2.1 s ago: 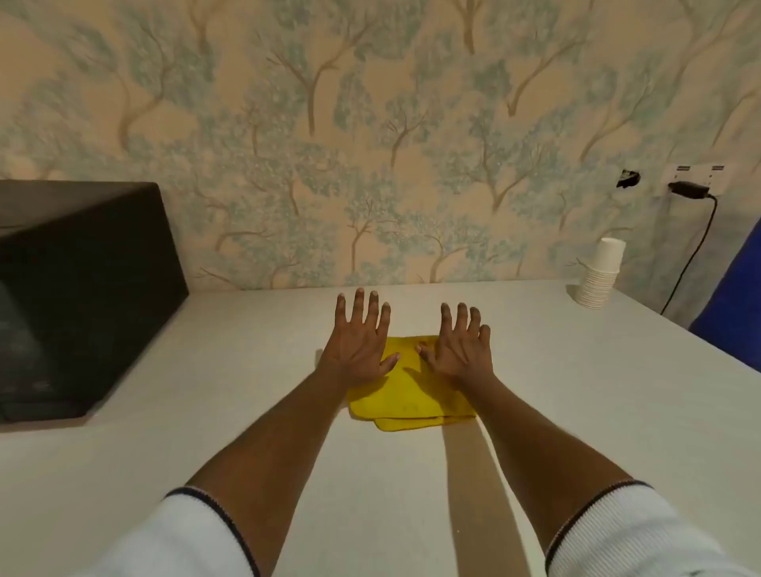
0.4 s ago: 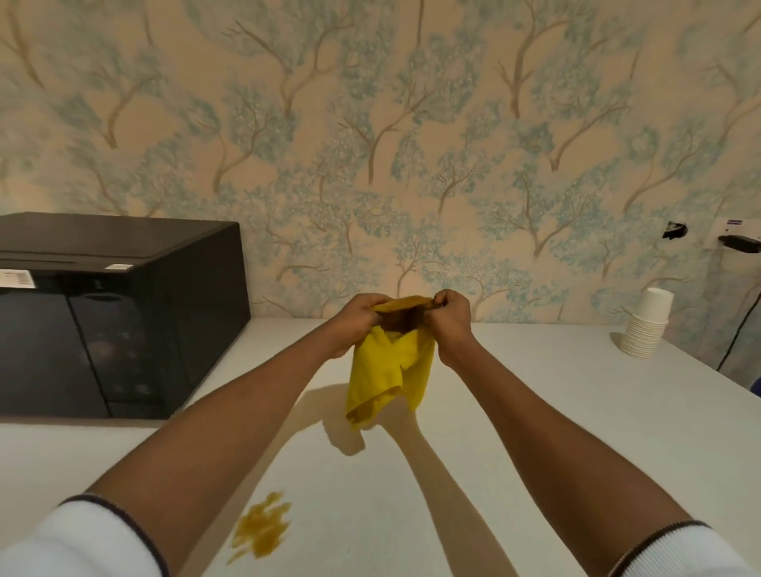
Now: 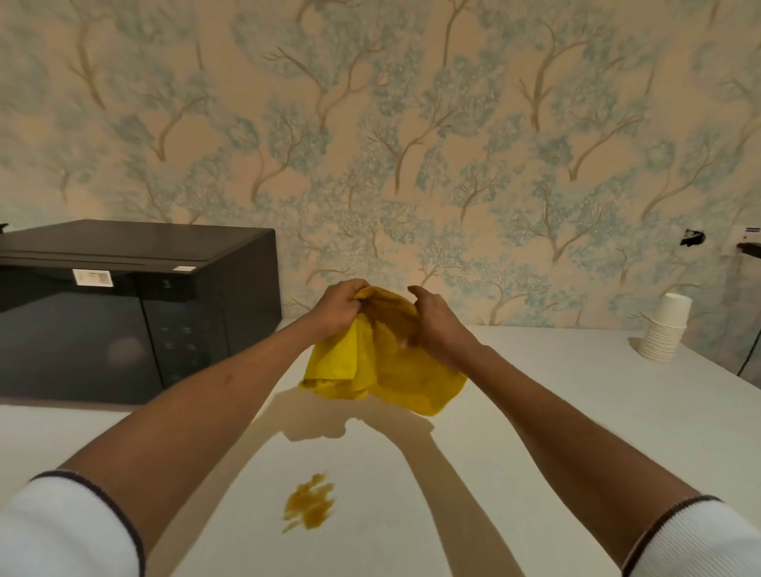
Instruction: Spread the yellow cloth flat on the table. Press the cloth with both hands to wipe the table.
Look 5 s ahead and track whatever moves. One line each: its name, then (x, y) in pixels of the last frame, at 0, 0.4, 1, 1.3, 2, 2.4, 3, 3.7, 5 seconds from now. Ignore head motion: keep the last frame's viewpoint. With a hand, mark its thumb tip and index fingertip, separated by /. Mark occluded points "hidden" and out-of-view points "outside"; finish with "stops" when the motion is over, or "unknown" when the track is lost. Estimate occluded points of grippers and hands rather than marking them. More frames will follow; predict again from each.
yellow cloth: (383, 352) (335, 368) (306, 440) (298, 461) (296, 499) (277, 530) (364, 574) (290, 544) outside
left hand: (355, 305)/(373, 302) (300, 357)/(313, 343) (255, 455)/(271, 461) (236, 479)/(247, 477) (297, 488)/(300, 446) (278, 522)/(282, 470) (364, 566)/(361, 495) (291, 534)/(290, 478) (339, 575)/(334, 502)
right hand: (401, 343)/(410, 294) (394, 333)/(395, 331) (360, 457)/(361, 452) (354, 473)/(353, 469) (297, 473)/(324, 435) (275, 509)/(301, 464) (362, 544)/(380, 492) (290, 521)/(309, 471) (339, 553)/(355, 495)

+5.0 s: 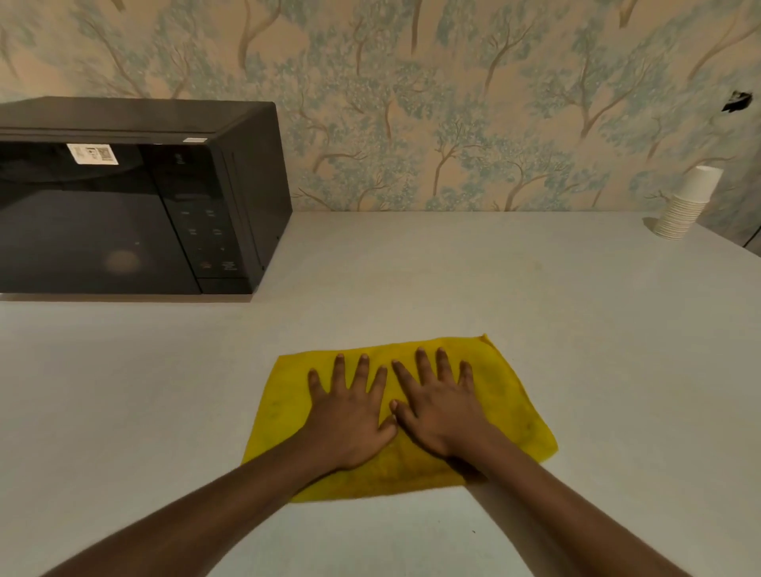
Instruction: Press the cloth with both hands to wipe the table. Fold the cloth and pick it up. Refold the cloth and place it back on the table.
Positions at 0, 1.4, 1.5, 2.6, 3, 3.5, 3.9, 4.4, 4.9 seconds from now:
yellow cloth: (395, 419) (386, 449) (385, 453) (381, 460) (375, 421) (374, 386) (373, 379) (379, 387) (409, 370)
left hand: (396, 414)/(380, 364) (370, 381)/(340, 383) (373, 386)/(344, 384) (384, 396)/(383, 392) (347, 342)/(350, 330) (336, 298)/(328, 275) (328, 298)/(329, 291) (329, 314)/(322, 290) (368, 292)/(355, 275)
right hand: (393, 399)/(399, 357) (465, 421)/(495, 452) (460, 423)/(492, 458) (446, 443)/(456, 441) (468, 375)/(468, 392) (460, 353)/(463, 349) (448, 373)/(473, 337) (474, 345)/(457, 349) (481, 353)/(506, 312)

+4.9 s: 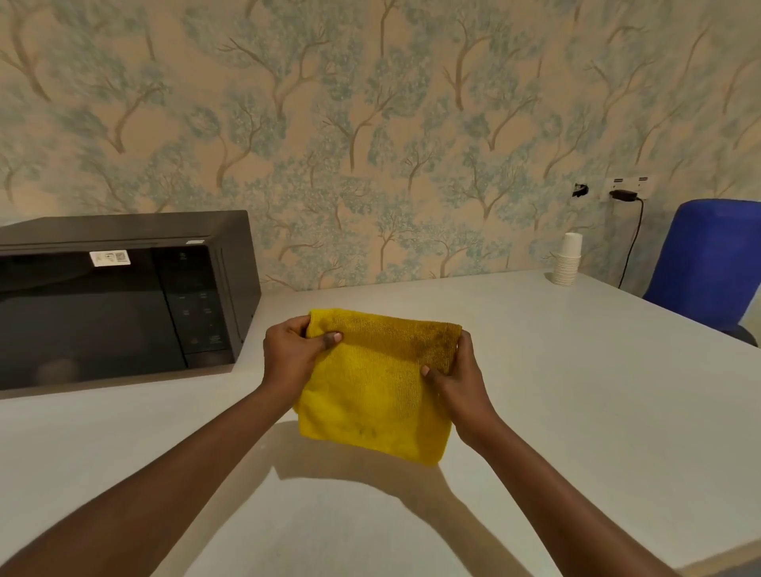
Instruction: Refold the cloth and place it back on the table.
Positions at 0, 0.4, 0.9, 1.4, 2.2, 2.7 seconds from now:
yellow cloth: (376, 383) (405, 357) (436, 331) stops
left hand: (341, 330)/(330, 320) (375, 326)/(349, 313) (408, 304)/(406, 298) (415, 314)/(407, 316) (409, 321)/(395, 323) (436, 336)/(421, 321)
right hand: (424, 363)/(435, 332) (435, 336)/(450, 304) (461, 320)/(464, 286) (463, 320)/(467, 296) (469, 322)/(466, 323) (448, 337)/(457, 328)

